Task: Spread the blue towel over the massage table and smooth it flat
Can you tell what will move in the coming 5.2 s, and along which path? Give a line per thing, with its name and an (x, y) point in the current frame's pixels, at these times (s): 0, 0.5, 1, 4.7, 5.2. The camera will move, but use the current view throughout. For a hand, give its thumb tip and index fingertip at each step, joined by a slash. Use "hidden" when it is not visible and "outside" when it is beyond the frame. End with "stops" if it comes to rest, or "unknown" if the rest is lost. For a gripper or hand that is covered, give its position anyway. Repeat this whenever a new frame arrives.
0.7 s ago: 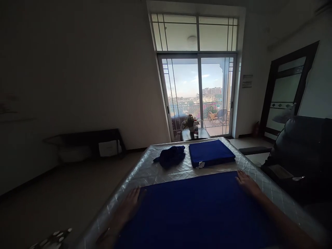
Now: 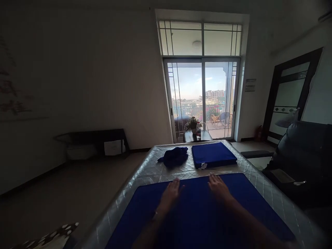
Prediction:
left hand: (178, 187)/(174, 180) (198, 191)/(196, 183) (149, 191)/(145, 185) (200, 217)/(195, 200) unknown
right hand: (215, 182)/(214, 174) (196, 191)/(196, 181) (239, 180)/(239, 175) (198, 216)/(200, 200) (248, 211)/(247, 197)

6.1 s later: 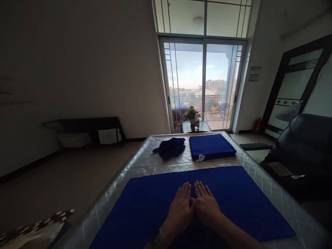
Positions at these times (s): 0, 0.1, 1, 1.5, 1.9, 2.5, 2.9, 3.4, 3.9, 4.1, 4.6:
left hand: (195, 203)/(192, 186) (195, 203)/(192, 186) (136, 201)/(135, 190) (197, 180)/(192, 172) (163, 181)/(159, 175) (142, 184)/(137, 177) (187, 180)/(183, 172) (189, 181)/(185, 173) (142, 186)/(137, 178) (144, 185)/(138, 178) (153, 178)/(149, 173)
right hand: (191, 200)/(193, 186) (191, 200)/(193, 186) (242, 188)/(240, 179) (193, 182)/(193, 172) (221, 174)/(223, 167) (237, 172)/(240, 166) (202, 179)/(201, 170) (199, 181)/(199, 171) (234, 174)/(236, 167) (235, 173)/(237, 167) (224, 173)/(223, 166)

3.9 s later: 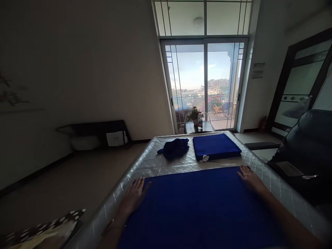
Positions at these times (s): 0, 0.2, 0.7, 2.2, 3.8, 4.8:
left hand: (148, 186)/(142, 178) (149, 185)/(143, 178) (158, 179)/(154, 174) (146, 185)/(140, 180) (147, 185)/(140, 178) (176, 183)/(174, 175)
right hand: (239, 174)/(241, 167) (241, 174)/(243, 167) (229, 173)/(228, 166) (242, 172)/(243, 165) (241, 175)/(238, 171) (218, 176)/(219, 168)

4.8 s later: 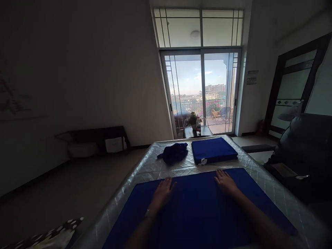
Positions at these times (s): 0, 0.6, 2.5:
left hand: (176, 186)/(173, 178) (145, 189)/(138, 183) (147, 189)/(147, 182)
right hand: (216, 178)/(216, 171) (238, 175)/(240, 168) (240, 176)/(239, 171)

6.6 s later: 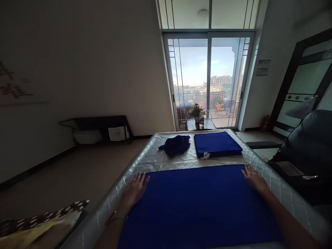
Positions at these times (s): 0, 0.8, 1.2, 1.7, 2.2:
left hand: (148, 180)/(144, 173) (194, 183)/(190, 174) (195, 187)/(191, 176) (143, 190)/(139, 181) (180, 191)/(177, 179)
right hand: (243, 172)/(246, 165) (203, 183)/(203, 173) (203, 185)/(206, 174) (250, 178)/(252, 171) (222, 185)/(221, 174)

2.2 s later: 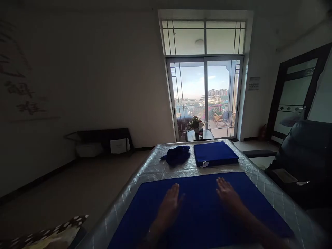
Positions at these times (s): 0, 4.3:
left hand: (181, 198)/(178, 187) (162, 214)/(161, 198)
right hand: (219, 191)/(218, 182) (235, 201)/(233, 192)

